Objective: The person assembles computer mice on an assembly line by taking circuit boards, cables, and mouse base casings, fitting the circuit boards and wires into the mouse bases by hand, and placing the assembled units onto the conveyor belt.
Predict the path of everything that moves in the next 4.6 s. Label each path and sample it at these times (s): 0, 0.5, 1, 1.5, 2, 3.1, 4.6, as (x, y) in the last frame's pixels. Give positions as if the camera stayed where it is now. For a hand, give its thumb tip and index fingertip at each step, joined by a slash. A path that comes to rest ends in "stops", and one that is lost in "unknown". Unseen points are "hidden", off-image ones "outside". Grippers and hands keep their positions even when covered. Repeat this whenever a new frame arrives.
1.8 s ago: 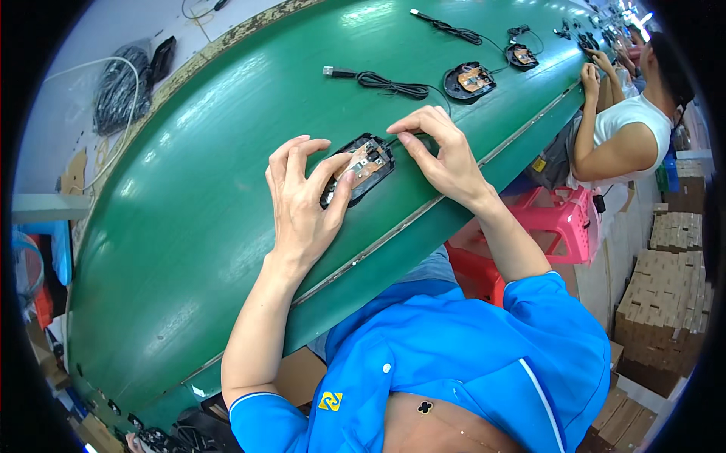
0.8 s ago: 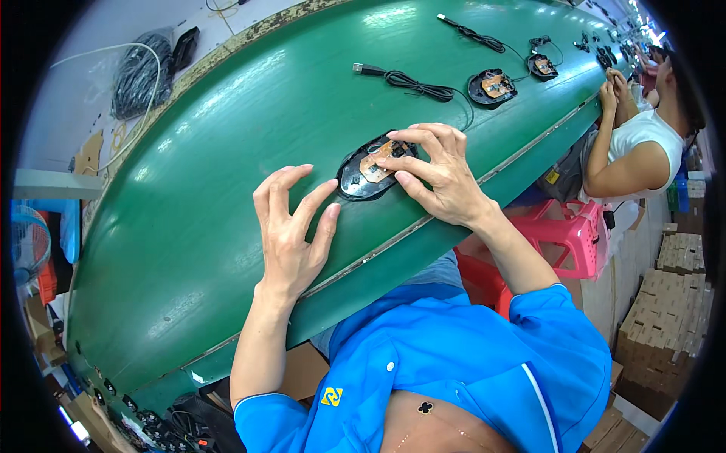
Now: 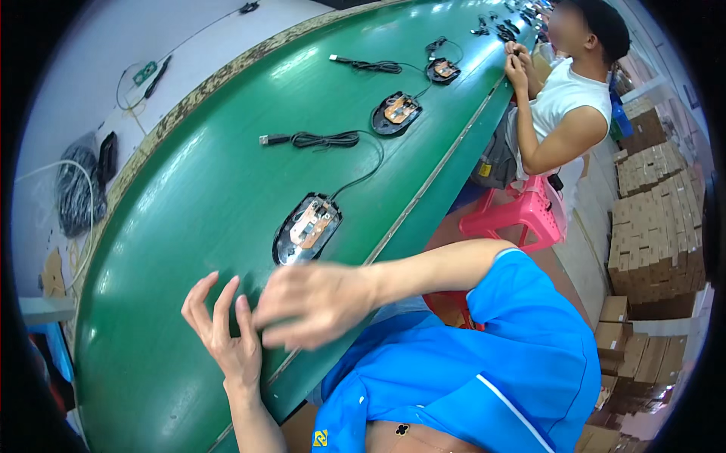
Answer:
left hand: (243, 304)/(240, 284) (231, 313)/(231, 294) (223, 313)/(225, 296) (222, 310)/(224, 296) (225, 367)/(218, 345) outside/(175, 445) (167, 340)/(146, 336)
right hand: (288, 334)/(271, 333) (282, 402)/(281, 399) (278, 404)/(275, 402) (279, 391)/(276, 393) (270, 395)/(266, 394) (297, 376)/(280, 384) (253, 350)/(244, 354)

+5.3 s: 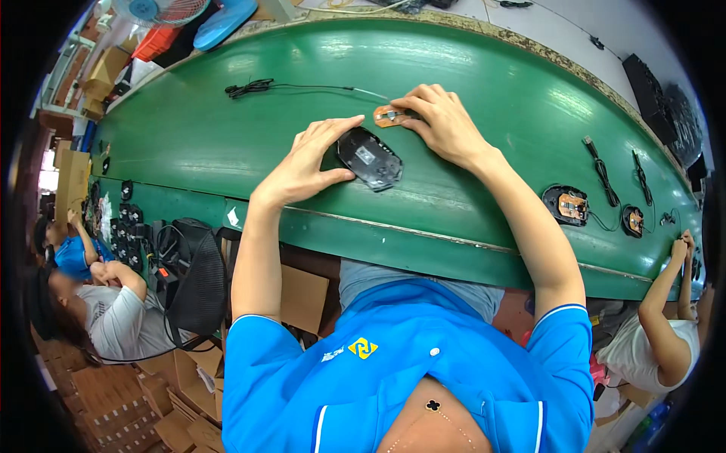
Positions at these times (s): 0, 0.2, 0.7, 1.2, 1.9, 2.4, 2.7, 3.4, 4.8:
black mouse base casing: (369, 159) (407, 176) (420, 189) (426, 190) (426, 190) (426, 190) (426, 190) (424, 194) (444, 198)
orange circuit board with USB cable: (394, 116) (466, 113) (528, 123) (513, 119) (505, 130) (507, 175) (454, 212) (441, 212) (482, 198)
left hand: (348, 180)/(361, 124) (392, 200)/(396, 145) (407, 189)/(409, 179) (431, 167)/(430, 149) (486, 138)/(496, 116) (461, 192)/(477, 178) (425, 218)/(438, 215) (419, 215)/(427, 211) (454, 207)/(463, 202)
right hand: (411, 125)/(396, 101) (466, 138)/(461, 111) (491, 153)/(502, 115) (480, 158)/(491, 118) (493, 95)/(478, 102) (487, 171)/(492, 173) (462, 194)/(466, 189) (443, 196)/(451, 186) (490, 198)/(489, 198)

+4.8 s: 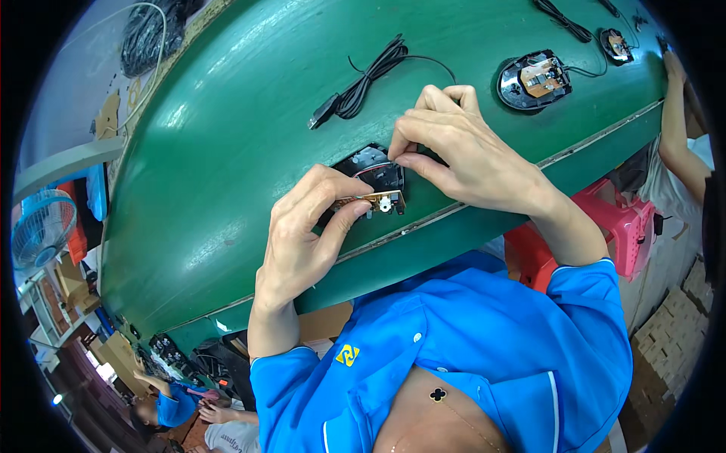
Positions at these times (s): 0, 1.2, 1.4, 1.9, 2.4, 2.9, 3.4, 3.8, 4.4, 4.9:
black mouse base casing: (363, 179) (379, 174) (380, 173) (381, 171) (388, 165) (388, 159) (394, 152) (399, 156) (406, 155) (406, 152)
orange circuit board with USB cable: (372, 202) (382, 190) (385, 188) (389, 183) (397, 166) (394, 155) (399, 148) (403, 154) (409, 152) (410, 150)
left hand: (365, 207)/(369, 197) (375, 191)/(379, 183) (377, 189)/(380, 180) (382, 185)/(384, 176) (391, 174)/(385, 156) (391, 173)/(386, 131) (381, 169)/(385, 133) (377, 181)/(377, 144) (374, 180)/(369, 149) (378, 178)/(377, 163)
right hand: (404, 157)/(403, 159) (439, 155)/(423, 156) (438, 157)/(423, 155) (444, 165)/(429, 152) (424, 180)/(405, 149) (426, 172)/(408, 133) (433, 164)/(416, 129) (437, 162)/(406, 148) (445, 158)/(410, 149) (446, 155)/(418, 141)

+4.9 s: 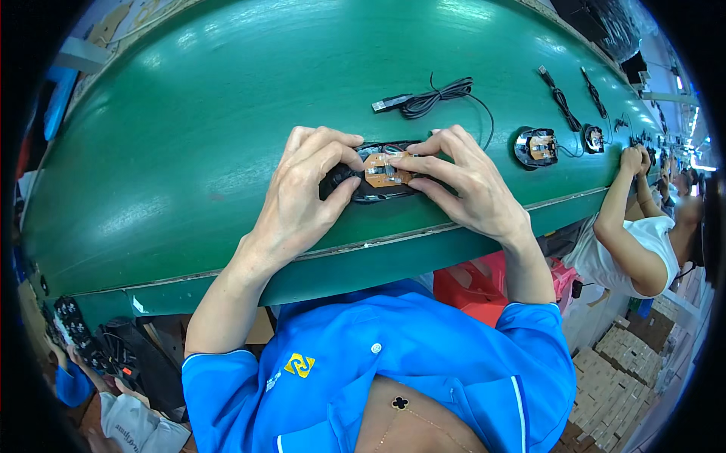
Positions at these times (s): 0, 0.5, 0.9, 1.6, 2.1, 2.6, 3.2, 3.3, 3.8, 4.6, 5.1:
black mouse base casing: (375, 172) (385, 171) (386, 171) (388, 171) (389, 171) (363, 179) (375, 176) (376, 175) (371, 175) (382, 168) (393, 164)
orange circuit board with USB cable: (389, 170) (394, 169) (395, 169) (397, 170) (401, 171) (373, 176) (379, 174) (379, 173) (384, 173) (392, 167) (406, 164)
left hand: (351, 186)/(357, 172) (342, 187)/(361, 172) (340, 192)/(362, 172) (341, 193)/(365, 170) (371, 187)/(377, 169) (342, 193)/(346, 164) (366, 179)/(359, 120) (365, 179)/(359, 116) (348, 189)/(354, 160) (359, 196)/(373, 181) (369, 195)/(386, 176)
right hand: (418, 184)/(398, 165) (417, 182)/(410, 167) (419, 181)/(412, 167) (422, 182)/(411, 167) (427, 181)/(401, 165) (393, 195)/(370, 177) (405, 186)/(383, 170) (405, 186)/(383, 170) (408, 187)/(384, 166) (407, 195)/(389, 163) (409, 192)/(401, 166)

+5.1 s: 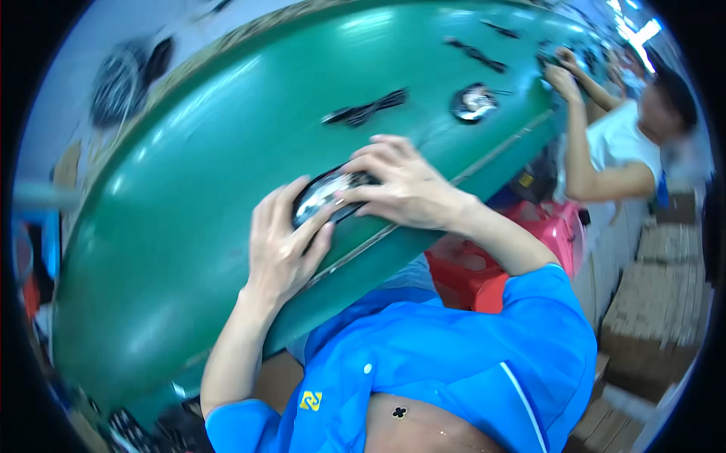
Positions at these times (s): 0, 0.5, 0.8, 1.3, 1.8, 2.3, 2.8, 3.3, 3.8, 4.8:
black mouse base casing: (334, 196) (322, 190) (319, 189) (320, 186) (328, 187) (330, 183) (330, 181) (332, 179) (336, 171) (334, 167)
orange circuit board with USB cable: (344, 190) (332, 184) (327, 183) (329, 182) (337, 184) (338, 178) (338, 176) (340, 174) (341, 166) (342, 163)
left hand: (326, 231)/(330, 208) (311, 224)/(314, 200) (292, 225)/(292, 201) (322, 213)/(323, 187) (325, 196)/(326, 177) (326, 194)/(330, 175) (323, 194)/(328, 166) (326, 191)/(326, 162) (320, 187)/(324, 158) (286, 211)/(292, 184)
right hand: (360, 212)/(341, 194) (352, 201)/(331, 185) (355, 198)/(334, 180) (356, 198)/(338, 181) (355, 187)/(340, 174) (371, 166)/(354, 159) (366, 170)/(347, 156) (363, 174)/(351, 153) (364, 168)/(358, 147) (359, 172)/(350, 157)

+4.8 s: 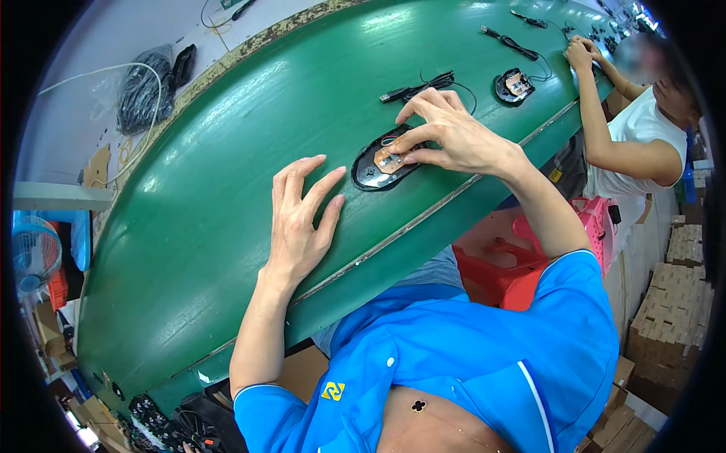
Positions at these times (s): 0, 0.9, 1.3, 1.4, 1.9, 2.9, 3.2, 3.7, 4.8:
black mouse base casing: (385, 159) (403, 151) (403, 151) (403, 151) (403, 151) (410, 148) (409, 146) (412, 145) (418, 143)
orange circuit board with USB cable: (391, 155) (409, 146) (409, 146) (409, 146) (409, 146) (419, 142) stops
left hand: (337, 201)/(344, 174) (260, 201)/(262, 179) (266, 202)/(268, 180) (265, 202)/(267, 181) (266, 200)/(270, 180) (410, 165)/(412, 144) (408, 163)/(410, 142) (406, 167)/(410, 144) (231, 211)/(252, 194)
right hand: (408, 164)/(399, 149) outside outside outside (286, 365)/(286, 359) (296, 366)/(296, 354) (299, 366)/(298, 357) (302, 366)/(300, 357) (271, 278)/(290, 273)

